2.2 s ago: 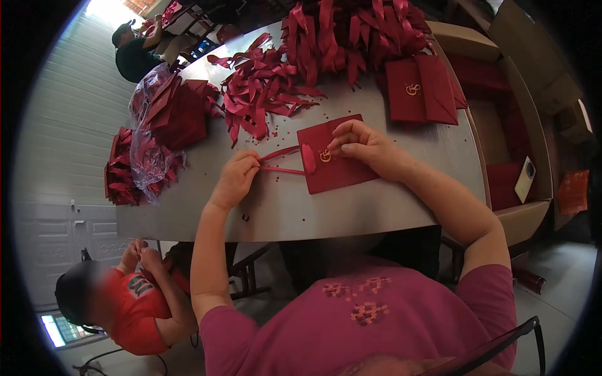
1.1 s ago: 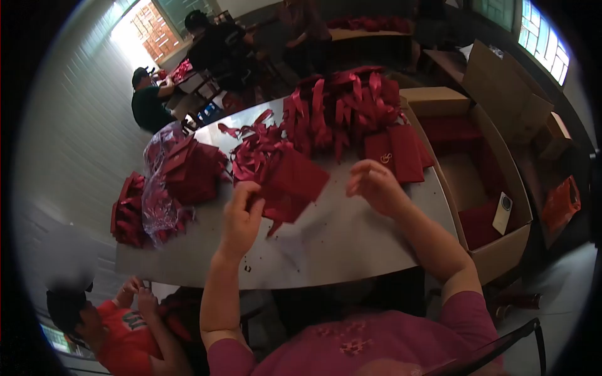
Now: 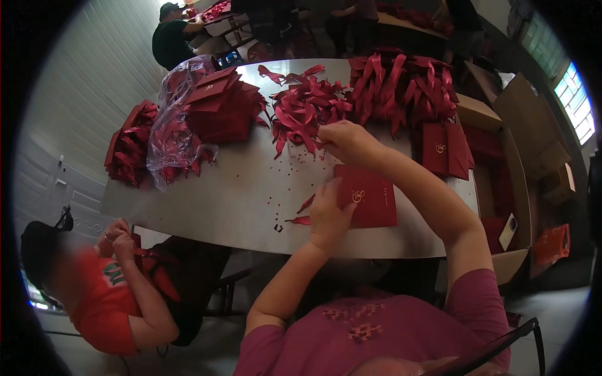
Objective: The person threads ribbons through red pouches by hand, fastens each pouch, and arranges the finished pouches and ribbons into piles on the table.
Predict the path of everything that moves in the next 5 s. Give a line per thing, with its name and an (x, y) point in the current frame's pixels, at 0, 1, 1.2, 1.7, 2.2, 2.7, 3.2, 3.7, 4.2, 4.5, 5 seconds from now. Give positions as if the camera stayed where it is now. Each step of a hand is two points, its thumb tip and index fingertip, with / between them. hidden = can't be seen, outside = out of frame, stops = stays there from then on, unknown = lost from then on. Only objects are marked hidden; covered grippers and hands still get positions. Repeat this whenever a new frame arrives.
red paper pouch with gold logo: (366, 197) (372, 195) (373, 184) (382, 185) (373, 183) (378, 179) (385, 182) (384, 185) (386, 183) stops
red satin ribbon: (320, 141) (437, 205) (448, 208) (447, 206) (438, 207) (445, 209) (444, 202) stops
left hand: (350, 203)/(340, 182) (348, 191)/(345, 187) (351, 183)/(349, 179) (360, 191)/(359, 175) (353, 175)/(345, 174) (362, 158)/(358, 157) (363, 158)/(365, 156) (363, 160)/(368, 159) (369, 158)/(378, 157) (371, 159)/(380, 158) (376, 164)/(376, 157)
right hand: (327, 148)/(326, 141) (376, 180)/(375, 176) (385, 178)/(382, 177) (386, 179)/(385, 180) (377, 161)/(379, 164) (380, 165)/(380, 166) (387, 154)/(383, 155) (385, 158)/(382, 159) (386, 156)/(384, 157) stops

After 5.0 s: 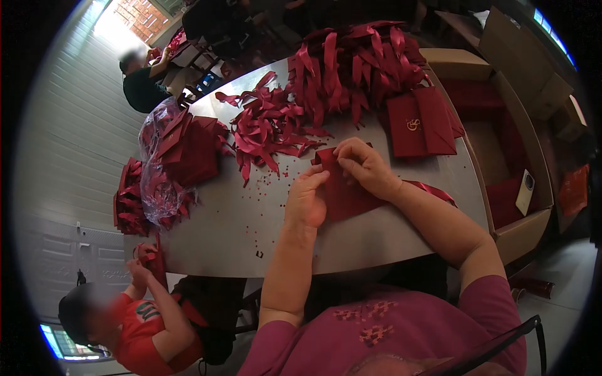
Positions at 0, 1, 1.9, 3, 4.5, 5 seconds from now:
red paper pouch with gold logo: (349, 184) (348, 186) (364, 189) (355, 181) (358, 181) (360, 179)
red satin ribbon: (424, 188) (406, 189) (445, 197) (331, 155) (341, 150) (341, 144)
left hand: (330, 172)/(329, 163) (330, 168)/(329, 166) (329, 174)/(333, 169) (322, 173)/(324, 170) (335, 189)/(333, 185) (340, 185)/(335, 177)
right hand: (343, 159)/(342, 158) (340, 167)/(342, 162) (344, 173)/(345, 163) (346, 166)/(340, 164) (354, 154)/(345, 149) (355, 152)/(346, 152)

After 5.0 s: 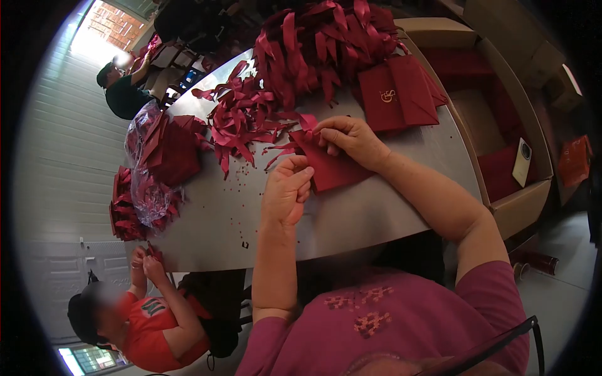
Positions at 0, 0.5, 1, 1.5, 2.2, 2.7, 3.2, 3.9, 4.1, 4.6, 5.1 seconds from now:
red paper pouch with gold logo: (332, 160) (332, 158) (323, 150) (322, 147) (333, 148) (331, 150) (331, 158) (320, 153) (318, 155) (318, 157) (317, 161)
red satin ribbon: (309, 125) (308, 127) (316, 127) (312, 126) (333, 133) (324, 133) (322, 140) (305, 182) (294, 173) (290, 168) (287, 186)
left hand: (311, 168)/(305, 161) (322, 171)/(314, 160) (303, 159)/(300, 162) (308, 165)/(304, 160) (305, 168)/(303, 162) (312, 178)/(314, 162) (315, 181)/(319, 179) (287, 196)/(283, 194) (273, 181)/(269, 180) (274, 170)/(272, 168) (262, 214)/(259, 212)
right hand: (324, 132)/(315, 133) (321, 135)/(312, 135) (323, 170)/(319, 165) (321, 167)/(318, 162) (323, 178)/(322, 175) (325, 169)/(323, 166) (337, 132)/(345, 126) (331, 133)/(328, 118) (325, 137)/(318, 120) (331, 129)/(321, 119) (321, 142)/(316, 137)

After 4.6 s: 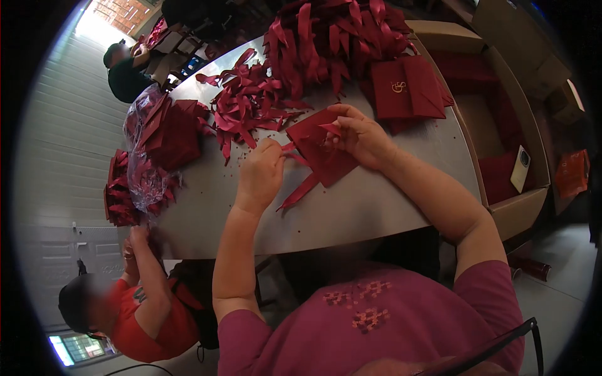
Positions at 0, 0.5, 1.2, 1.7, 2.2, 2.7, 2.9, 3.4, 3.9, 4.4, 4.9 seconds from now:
red paper pouch with gold logo: (325, 147) (324, 151) (324, 151) (323, 151) (319, 142) (297, 103) (292, 96) outside outside hidden hidden
red satin ribbon: (295, 156) (290, 174) (299, 174) (302, 176) (299, 173) (297, 160) (319, 122) outside outside hidden hidden
left hand: (279, 157)/(278, 155) (264, 202)/(260, 200) (279, 146)/(277, 136) (302, 160)/(299, 137) (294, 154)/(293, 139) (284, 121)/(274, 117) (306, 134)/(296, 122) (271, 128)/(267, 129) (281, 132)/(278, 133) (295, 139)/(294, 139) (268, 142)/(262, 143)
right hand: (340, 119)/(329, 110) (329, 132)/(324, 127) (329, 135)/(323, 127) (328, 136)/(322, 129) (338, 131)/(329, 122) (306, 164)/(297, 117) (336, 119)/(327, 93) outside outside (284, 23)/(288, 26) (219, 79)/(227, 61)

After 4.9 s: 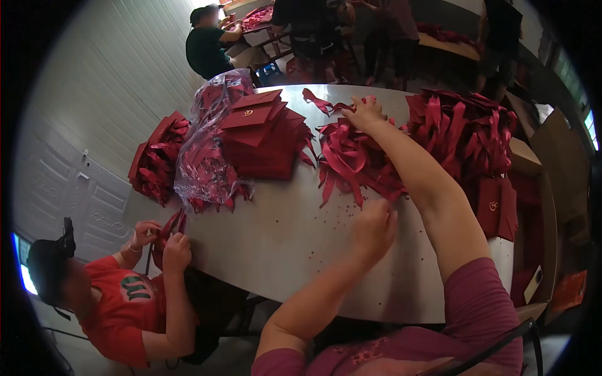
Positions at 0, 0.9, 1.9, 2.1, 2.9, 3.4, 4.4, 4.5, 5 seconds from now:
pile of loose red ribbons: (356, 152) (361, 154) (343, 176) stops
bunch of red satin ribbons: hidden hidden (208, 185) (208, 185) (208, 185) (217, 181) (220, 180) (220, 185) (218, 213)
left hand: (392, 213)/(386, 211) (403, 230)/(393, 226) (359, 205)/(347, 205) (294, 199)/(290, 199) (195, 156)/(185, 139) (209, 159)/(203, 153) (215, 174)/(199, 165) (215, 186)/(200, 168) (199, 222)/(191, 205)
right hand: (343, 112)/(354, 98) (349, 116)/(356, 117) (355, 185)/(368, 154) (351, 188)/(361, 163) (349, 190)/(355, 165) unknown

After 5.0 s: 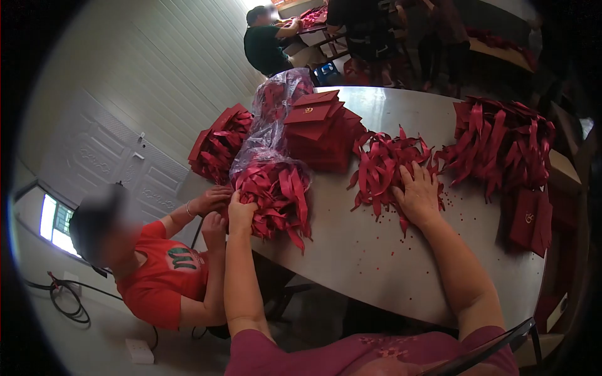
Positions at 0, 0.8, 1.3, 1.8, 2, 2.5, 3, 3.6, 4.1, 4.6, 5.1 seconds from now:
pile of loose red ribbons: (391, 169) (391, 169) (391, 169) (391, 169) (391, 169) (391, 169) (391, 169) (389, 163) (397, 143) (403, 138) (391, 149)
bunch of red satin ribbons: (274, 197) (296, 206) (313, 207) (310, 211) (315, 212) (343, 202) (400, 146) (385, 152) (395, 132) (403, 126) (391, 138)
left hand: (255, 203)/(249, 188) (298, 229)/(281, 210) (329, 236)/(314, 212) (328, 239)/(309, 212) (325, 242)/(309, 216) (354, 249)/(357, 224) (400, 162)/(391, 151) (313, 217)/(291, 206) (292, 168)/(276, 165) (286, 170)/(284, 166) (370, 220)/(335, 184)

